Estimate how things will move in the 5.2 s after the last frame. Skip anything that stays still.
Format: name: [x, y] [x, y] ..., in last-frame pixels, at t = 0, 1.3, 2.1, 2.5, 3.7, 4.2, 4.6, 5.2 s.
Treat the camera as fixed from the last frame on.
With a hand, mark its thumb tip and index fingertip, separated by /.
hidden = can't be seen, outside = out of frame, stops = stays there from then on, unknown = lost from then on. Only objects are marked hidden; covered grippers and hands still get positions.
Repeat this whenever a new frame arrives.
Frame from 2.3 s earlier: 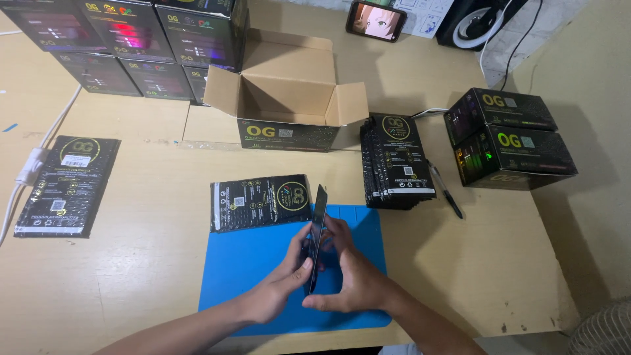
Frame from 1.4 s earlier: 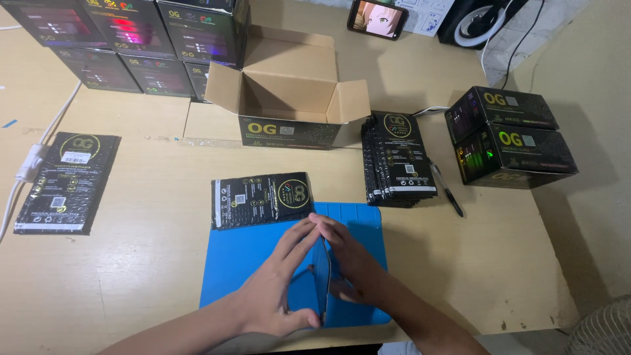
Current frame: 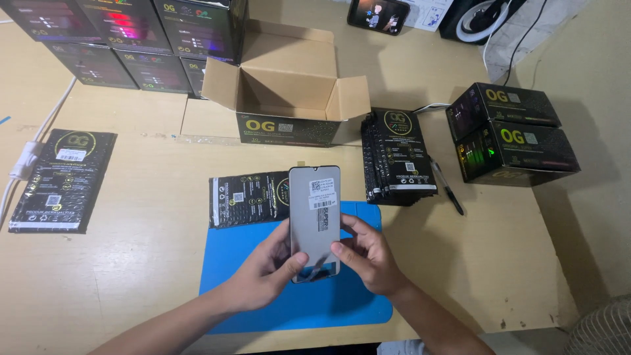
phone display panel with orange flex cable: [314, 224] [326, 210] [327, 205] [322, 207] [332, 265] [333, 200] [315, 209] [311, 203]
left hand: [304, 256]/[315, 213] [319, 272]/[331, 232] [315, 265]/[319, 272] [321, 267]/[323, 263] [304, 260]/[327, 250] [223, 185]/[262, 179] [273, 223]/[278, 212] [284, 215]/[293, 197]
right hand: [334, 246]/[324, 216] [341, 239]/[338, 206] [343, 232]/[339, 202] [337, 234]/[335, 204] [354, 244]/[357, 229] [359, 217]/[363, 217] [343, 225]/[348, 226] [365, 211]/[362, 210]

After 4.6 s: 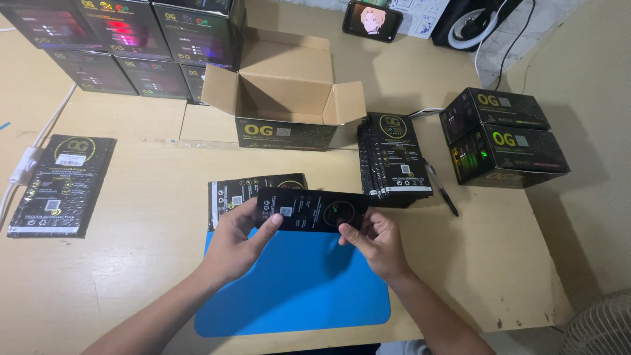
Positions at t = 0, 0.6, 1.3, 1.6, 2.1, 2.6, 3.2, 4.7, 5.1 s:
phone display panel with orange flex cable: [314, 211] [309, 205] [312, 212] [310, 209] [297, 199] [291, 201] [289, 205] [297, 230] [297, 243]
left hand: [272, 225]/[277, 214] [283, 216]/[292, 198] [283, 233]/[291, 208] [280, 228]/[284, 206] [262, 227]/[273, 210] [262, 227]/[273, 213] [255, 228]/[266, 212] [266, 241]/[286, 218] [266, 233]/[293, 219]
right hand: [341, 226]/[346, 228] [363, 212]/[359, 212] [360, 216]/[365, 219] [327, 259]/[333, 258] [355, 239]/[359, 244] [354, 227]/[355, 234] [344, 247]/[349, 248] [350, 231]/[359, 238] [357, 216]/[359, 225]

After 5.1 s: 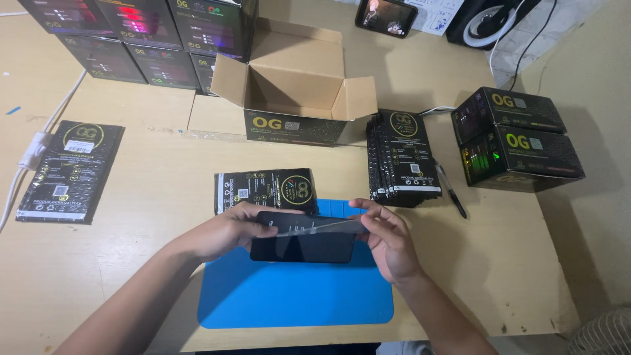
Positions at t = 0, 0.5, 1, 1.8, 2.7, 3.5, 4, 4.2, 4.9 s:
phone display panel with orange flex cable: [303, 240] [306, 240] [303, 233] [308, 233] [304, 221] [306, 204] [326, 206] [329, 208] [331, 209]
left hand: [273, 228]/[300, 215] [266, 208]/[282, 226] [263, 205]/[278, 218] [274, 216]/[285, 232] [273, 209]/[282, 226] [266, 200]/[285, 215] [288, 217]/[311, 198] [295, 216]/[316, 195] [280, 222]/[309, 211]
right hand: [365, 214]/[367, 223] [370, 221]/[374, 229] [362, 234]/[369, 239] [371, 212]/[370, 221] [373, 218]/[373, 226] [381, 212]/[379, 210] [307, 264]/[301, 235] [310, 263]/[303, 236] [407, 214]/[397, 173]

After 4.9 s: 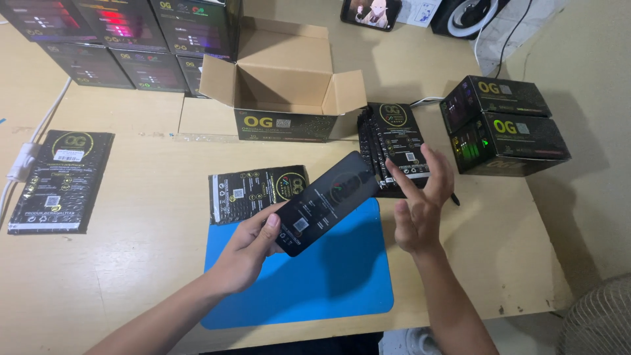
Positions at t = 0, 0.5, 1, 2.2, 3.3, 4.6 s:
phone display panel with orange flex cable: [325, 203] [332, 209] [324, 231] [303, 226] [300, 220] [295, 221]
left hand: [276, 217]/[304, 206] [289, 225]/[315, 211] [301, 233]/[318, 216] [299, 228]/[307, 234] [297, 226]/[300, 242] [292, 218]/[303, 222]
right hand: [400, 203]/[389, 164] [360, 209]/[347, 201] [341, 221]/[335, 220] [334, 235]/[317, 211] [321, 239]/[314, 230] [332, 231]/[309, 243]

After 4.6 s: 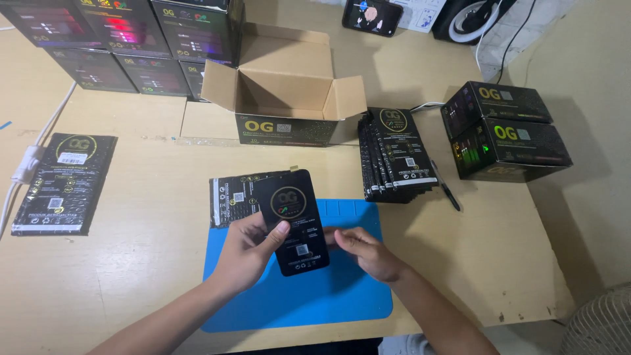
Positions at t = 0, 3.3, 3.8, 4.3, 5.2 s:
phone display panel with orange flex cable: [293, 223] [304, 239] [308, 257] [304, 260] [282, 214]
left hand: [290, 220]/[301, 224] [299, 239]/[307, 217] [302, 253]/[309, 237] [294, 251]/[306, 226] [272, 217]/[286, 200]
right hand: [330, 233]/[308, 245] [397, 336]/[394, 335] [337, 280]/[325, 267] [305, 262]/[290, 251] [309, 246]/[302, 238]

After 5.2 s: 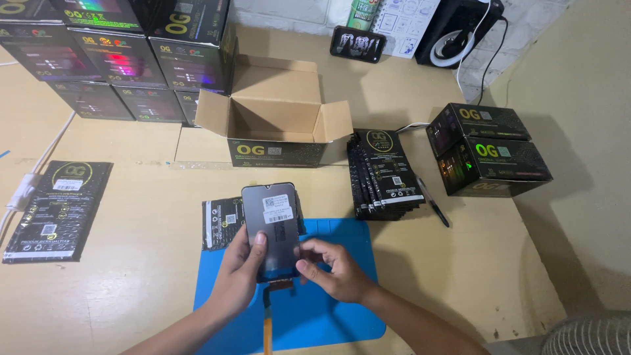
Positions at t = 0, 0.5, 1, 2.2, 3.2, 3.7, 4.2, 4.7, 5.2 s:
phone display panel with orange flex cable: [272, 232] [240, 213] [249, 218] [275, 236] [284, 250] [293, 261] stops
black ballpoint pen: [433, 202] [433, 202] [433, 202] [430, 195] [411, 241] [349, 249] [344, 242] stops
left hand: [261, 235]/[276, 218] [225, 214]/[240, 199] [240, 218]/[250, 201] [273, 238]/[277, 218] [290, 253]/[290, 237] [300, 262]/[301, 239] stops
right hand: [299, 262]/[293, 255] [347, 213]/[335, 213] [309, 257]/[306, 254] [438, 211]/[443, 198] [371, 221]/[377, 222] [303, 246]/[315, 246] [306, 229]/[319, 242] stops

